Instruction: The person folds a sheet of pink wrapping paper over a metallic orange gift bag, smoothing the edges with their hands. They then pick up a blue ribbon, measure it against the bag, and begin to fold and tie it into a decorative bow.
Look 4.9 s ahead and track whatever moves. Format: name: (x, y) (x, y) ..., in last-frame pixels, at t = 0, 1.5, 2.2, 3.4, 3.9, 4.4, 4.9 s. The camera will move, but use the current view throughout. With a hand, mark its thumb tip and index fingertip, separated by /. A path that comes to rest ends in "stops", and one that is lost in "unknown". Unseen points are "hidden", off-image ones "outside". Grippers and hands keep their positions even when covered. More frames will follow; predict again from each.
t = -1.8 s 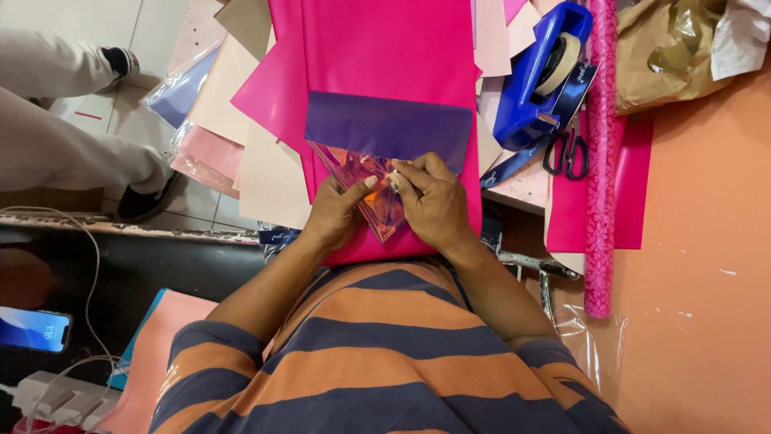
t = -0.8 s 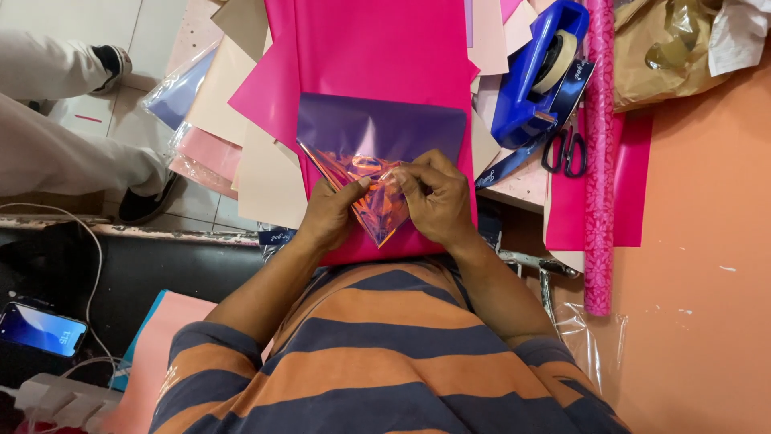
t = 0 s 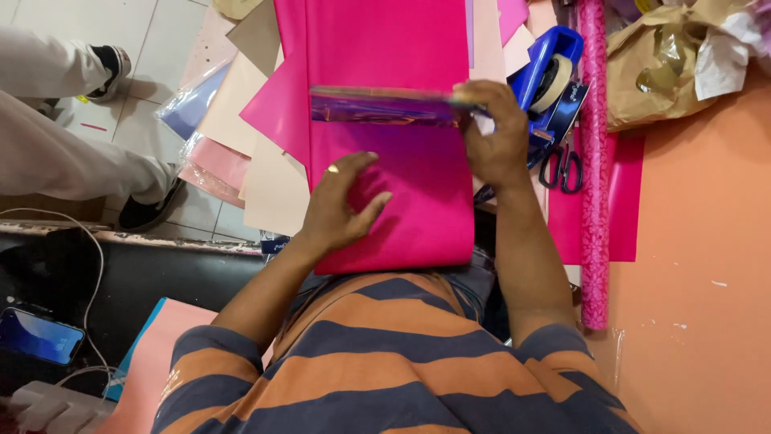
iridescent orange foil piece: (388, 106) (388, 58) (385, 60) (389, 58) (392, 59) (394, 57) (371, 62)
left hand: (388, 196)/(376, 157) (391, 45)/(373, 10) (396, 60)/(369, 10) (392, 51)/(369, 9) (395, 26)/outside (395, 28)/outside (352, 44)/outside
right hand: (460, 106)/(454, 99) (389, 36)/outside (381, 22)/outside (395, 35)/outside stops

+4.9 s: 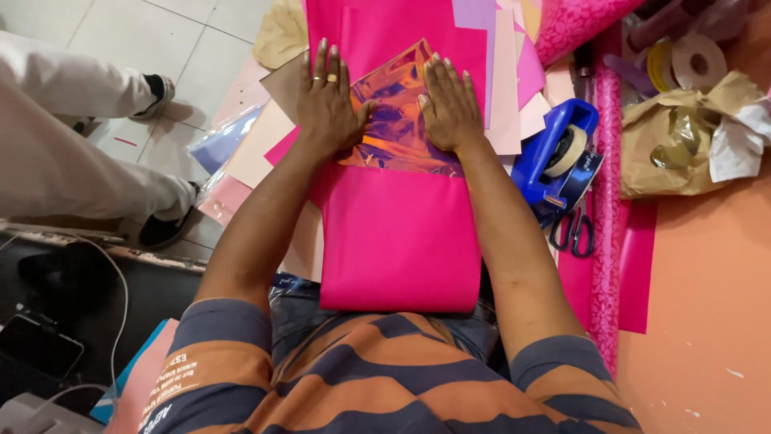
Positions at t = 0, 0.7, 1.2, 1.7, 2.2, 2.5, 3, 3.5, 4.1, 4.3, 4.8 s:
iridescent orange foil piece: (395, 116) (398, 118) (405, 118) (403, 116) (401, 110) (404, 107) (418, 113) (416, 118) (416, 118) (419, 123) (428, 124)
folded hot pink wrapping paper sheet: (400, 190) (400, 190) (400, 190) (400, 190) (400, 190) (400, 190) (411, 194) (410, 197) (407, 197) (415, 204) (434, 194)
left hand: (378, 100)/(345, 54) (391, 157)/(371, 115) (404, 140)/(381, 97) (401, 139)/(377, 97) (402, 139)/(378, 95) (400, 135)/(377, 93) (405, 134)/(378, 82) (361, 242)/(327, 198) (339, 199)/(330, 178) (341, 196)/(339, 172) (344, 182)/(337, 160)
right hand: (421, 95)/(427, 60) (421, 96)/(427, 60) (400, 90)/(405, 48) (385, 70)/(402, 33) (401, 104)/(424, 69) (405, 109)/(435, 72) (456, 184)/(482, 157) (469, 229)/(478, 211) (472, 249)/(482, 223) (506, 259)/(503, 238) (546, 260)/(546, 265)

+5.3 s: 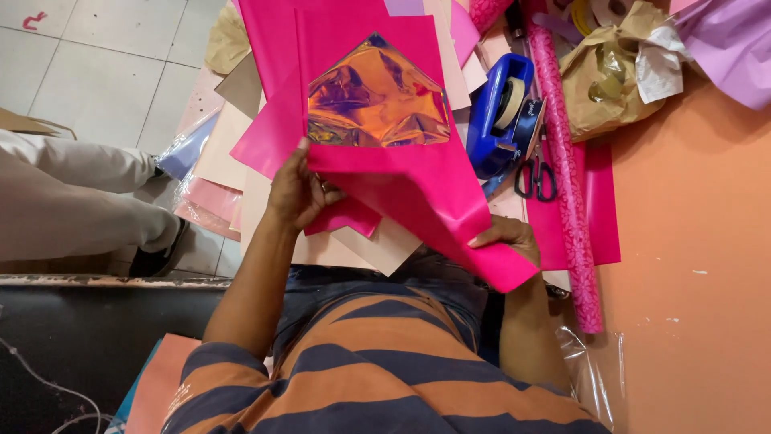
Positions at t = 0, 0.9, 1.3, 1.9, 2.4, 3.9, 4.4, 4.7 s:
iridescent orange foil piece: (377, 99) (383, 130) (386, 140) (376, 107) (368, 131) (367, 72) (362, 73) (369, 71)
folded hot pink wrapping paper sheet: (395, 162) (405, 204) (401, 210) (392, 200) (390, 198) (371, 149) stops
left hand: (302, 141)/(332, 149) (316, 101)/(280, 64) (362, 97)/(335, 70) (351, 49)/(347, 31) (340, 140)/(329, 116) (326, 203)/(291, 165) (324, 194)/(301, 162) (322, 198)/(298, 168)
right hand: (483, 241)/(478, 243) (479, 240)/(467, 219) (469, 228)/(487, 189) (475, 212)/(480, 184) (465, 204)/(469, 183) (447, 205)/(451, 190) (461, 196)/(464, 187) (458, 200)/(461, 190)

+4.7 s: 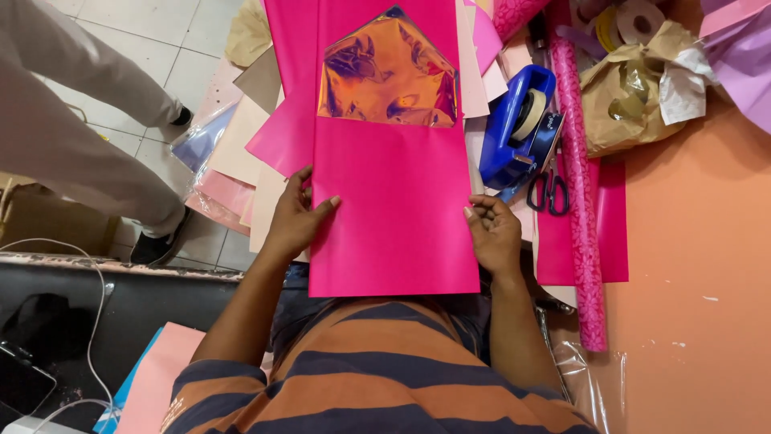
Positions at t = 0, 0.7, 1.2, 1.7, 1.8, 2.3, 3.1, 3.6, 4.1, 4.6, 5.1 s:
left hand: (334, 199)/(312, 167) (334, 211)/(311, 169) (360, 141)/(345, 105) (367, 142)/(350, 113) (366, 143)/(349, 113) (364, 142)/(348, 114) stops
right hand: (470, 209)/(473, 199) (365, 137)/(383, 101) (368, 137)/(382, 100) (367, 137)/(383, 101) stops

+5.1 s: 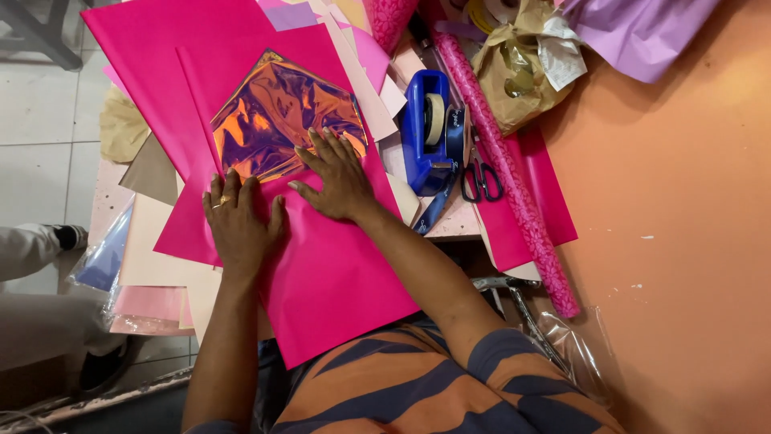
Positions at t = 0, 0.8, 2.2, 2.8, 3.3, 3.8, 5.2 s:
white spool of navy blue ribbon: (457, 133) (457, 133) (370, 218) outside (387, 215) (525, 158) (475, 134)
navy blue printed ribbon strip: (432, 213) (432, 213) (413, 233) (440, 194) (392, 274) (503, 246) (254, 283)
left hand: (281, 197)/(253, 178) (284, 198)/(256, 179) (369, 239)/(351, 198) (21, 135)/(39, 93) (397, 196)/(419, 187) (469, 295)/(456, 242) (88, 367)/(60, 272)
right hand: (290, 187)/(297, 151) (458, 158)/(478, 137) (421, 220)/(396, 220) (759, 252)/(728, 265) (483, 281)/(495, 197) (540, 204)/(556, 157) (475, 125)/(507, 110)

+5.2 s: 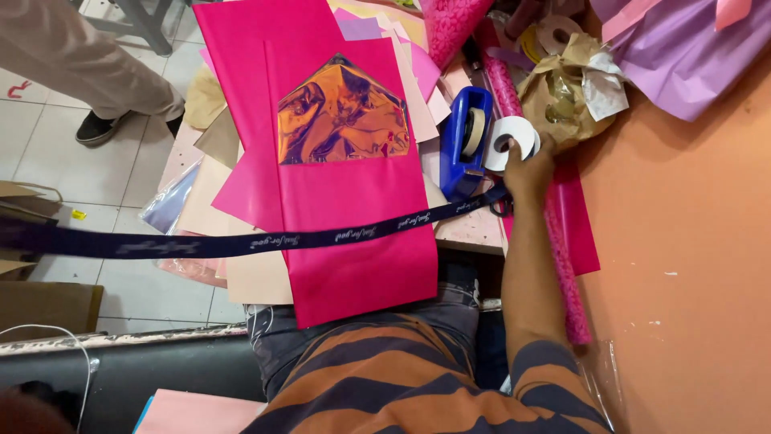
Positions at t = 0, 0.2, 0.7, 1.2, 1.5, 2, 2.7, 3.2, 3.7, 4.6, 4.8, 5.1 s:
navy blue printed ribbon strip: (289, 241) (328, 252) (429, 230) (423, 239) (433, 267) (403, 263) (394, 242) (396, 243) (400, 252) (393, 220) (396, 226) (391, 228)
left hand: (167, 245)/(164, 166) (265, 216)/(252, 125) (368, 236)/(402, 201) (408, 220)/(422, 213) (379, 232)/(387, 205) (383, 237)/(400, 224) (374, 205)/(373, 195) (389, 236)/(391, 219) (397, 253)/(401, 243) (383, 198)/(384, 203) (382, 200)/(385, 206) (369, 194)/(372, 197)
right hand: (512, 142)/(545, 132) (516, 152)/(549, 137) (531, 212)/(518, 226) (433, 247)/(409, 248) (434, 283)/(420, 293) (416, 299)/(401, 286) (409, 277)/(401, 288) (417, 222)/(401, 220) (406, 217)/(394, 220) (475, 254)/(423, 205) (407, 241)/(406, 204) (403, 258)/(403, 251)

